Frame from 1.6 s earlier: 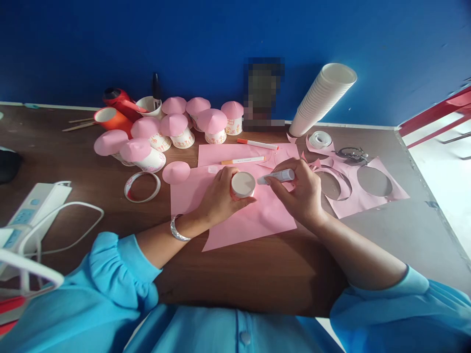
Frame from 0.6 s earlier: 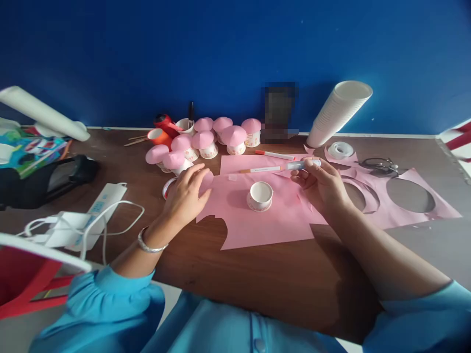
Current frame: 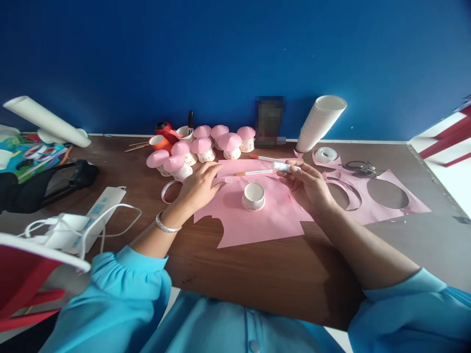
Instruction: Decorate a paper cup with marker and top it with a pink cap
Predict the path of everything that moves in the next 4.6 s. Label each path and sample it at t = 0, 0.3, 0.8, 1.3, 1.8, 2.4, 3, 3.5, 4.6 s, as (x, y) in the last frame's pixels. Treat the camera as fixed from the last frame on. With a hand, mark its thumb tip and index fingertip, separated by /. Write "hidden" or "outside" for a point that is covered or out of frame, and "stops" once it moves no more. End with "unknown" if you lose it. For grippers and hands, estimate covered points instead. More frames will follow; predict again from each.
white and blue glue tube: (284, 168) (283, 169) (274, 170) (254, 181) (252, 186) (255, 184) (248, 206) (273, 178) (291, 156)
small clear glue tube cap: (229, 179) (236, 176) (255, 167) (272, 189) (269, 193) (273, 193) (268, 211) (292, 186) hidden
left hand: (221, 181)/(223, 167) (230, 178)/(233, 176) (274, 177)/(267, 166) (265, 180)/(259, 184) (262, 186)/(255, 188) (259, 199)/(251, 171) (263, 229)/(248, 174) (244, 212)/(227, 161) (249, 217)/(246, 186)
right hand: (291, 166)/(290, 164) (292, 165)/(287, 166) (288, 163)/(277, 171) (264, 194)/(269, 184) (265, 199)/(267, 190) (271, 195)/(265, 188) (264, 211)/(258, 207) (286, 187)/(285, 181) (277, 171)/(272, 168)

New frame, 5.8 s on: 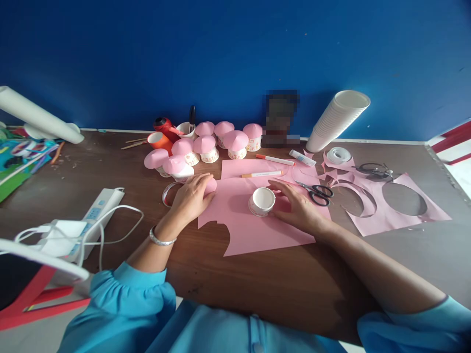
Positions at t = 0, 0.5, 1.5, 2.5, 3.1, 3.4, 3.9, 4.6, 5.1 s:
white decorated paper cup: (262, 202) (262, 202) (263, 200) (263, 200) (263, 200) (262, 200) (267, 214) stops
pink paper cone cap: (209, 185) (212, 188) (213, 185) (218, 192) (211, 187) (222, 185) (256, 202) (266, 198) (268, 200)
left hand: (214, 191)/(215, 176) (203, 199)/(213, 183) (205, 193)/(216, 181) (211, 200)/(226, 184) (216, 200)/(210, 190) (232, 185)/(223, 186) (263, 181)/(244, 194) (265, 185)/(257, 180) (269, 186)/(262, 183)
right hand: (270, 210)/(268, 183) (261, 214)/(261, 183) (263, 213)/(260, 193) (263, 213)/(261, 193) (263, 214)/(260, 194) (261, 214)/(260, 190) (284, 204)/(281, 187) (279, 204)/(286, 215) (280, 205)/(285, 214)

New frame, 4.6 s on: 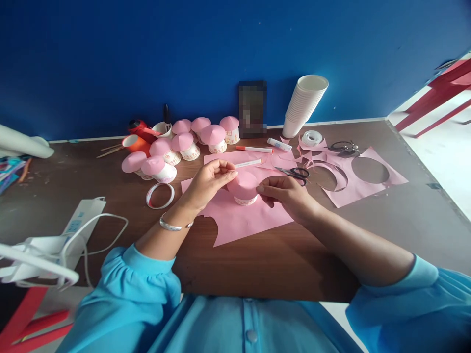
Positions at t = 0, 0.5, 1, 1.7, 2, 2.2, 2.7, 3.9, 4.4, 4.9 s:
pink paper cone cap: (243, 184) (245, 186) (245, 188) (246, 187) (247, 188) (247, 188) (247, 188) (245, 192) (247, 191) (247, 197)
left hand: (241, 173)/(235, 170) (246, 174)/(241, 173) (246, 176)/(242, 175) (246, 173)/(242, 180) (248, 173)/(241, 180) (249, 174)/(240, 181) (244, 173)/(239, 181) (247, 204)/(246, 185) (251, 203)/(245, 191) (252, 214)/(257, 191)
right hand: (254, 188)/(264, 199) (257, 190)/(265, 198) (257, 191)/(261, 197) (257, 185)/(263, 196) (256, 186)/(264, 196) (256, 186)/(264, 196) (257, 183)/(263, 196) (239, 198)/(231, 183) (239, 200)/(239, 166) (237, 207)/(225, 184)

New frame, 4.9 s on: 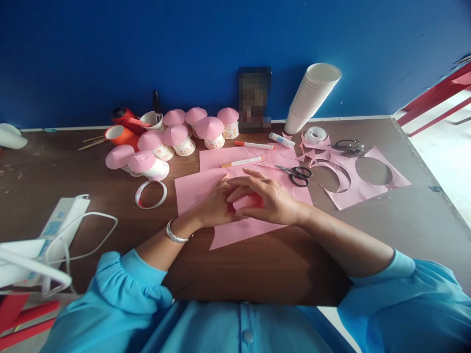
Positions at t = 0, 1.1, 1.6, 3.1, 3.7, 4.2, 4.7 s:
white decorated paper cup: hidden hidden hidden (251, 210) (242, 208) hidden hidden
pink paper cone cap: (247, 200) (250, 198) (252, 197) (262, 192) (258, 196) (249, 203) (246, 193)
left hand: (251, 215)/(256, 191) (250, 210)/(252, 167) (266, 213)/(270, 181) (258, 232)/(258, 154) (262, 212)/(258, 183) (265, 216)/(268, 185) (256, 214)/(258, 185)
right hand: (235, 211)/(222, 185) (275, 190)/(268, 173) (245, 212)/(246, 187) (253, 217)/(249, 176) (272, 214)/(252, 159) (235, 228)/(221, 183) (257, 212)/(239, 148)

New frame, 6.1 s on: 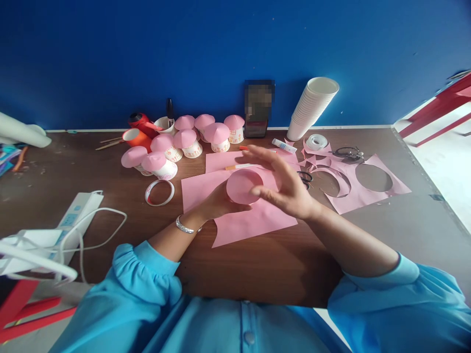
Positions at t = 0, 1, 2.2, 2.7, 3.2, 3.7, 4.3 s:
left hand: (257, 206)/(256, 177) (250, 210)/(250, 179) (263, 202)/(267, 178) (259, 201)/(264, 198) stops
right hand: (250, 197)/(246, 148) (249, 187)/(247, 158) (244, 205)/(243, 191) (244, 205)/(240, 191) (244, 205)/(238, 188) (242, 205)/(239, 190) (243, 206)/(239, 185)

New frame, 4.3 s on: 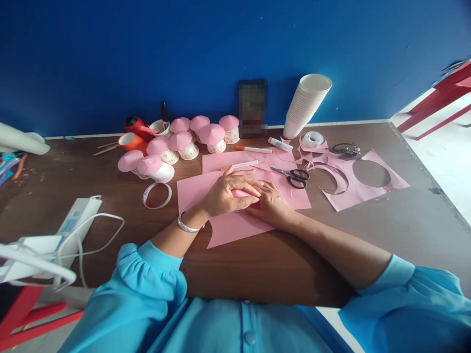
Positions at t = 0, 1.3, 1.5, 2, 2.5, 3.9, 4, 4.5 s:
left hand: (256, 200)/(260, 198) (246, 211)/(243, 187) (243, 209)/(242, 182) (241, 208)/(246, 185) (244, 211)/(248, 184) (256, 212)/(259, 181) (256, 214)/(260, 184) (255, 215)/(261, 184)
right hand: (240, 206)/(235, 186) (236, 200)/(234, 169) (223, 207)/(222, 172) (228, 203)/(220, 172) (230, 206)/(223, 172) (265, 211)/(247, 199) (263, 214)/(246, 203) (262, 215)/(246, 202)

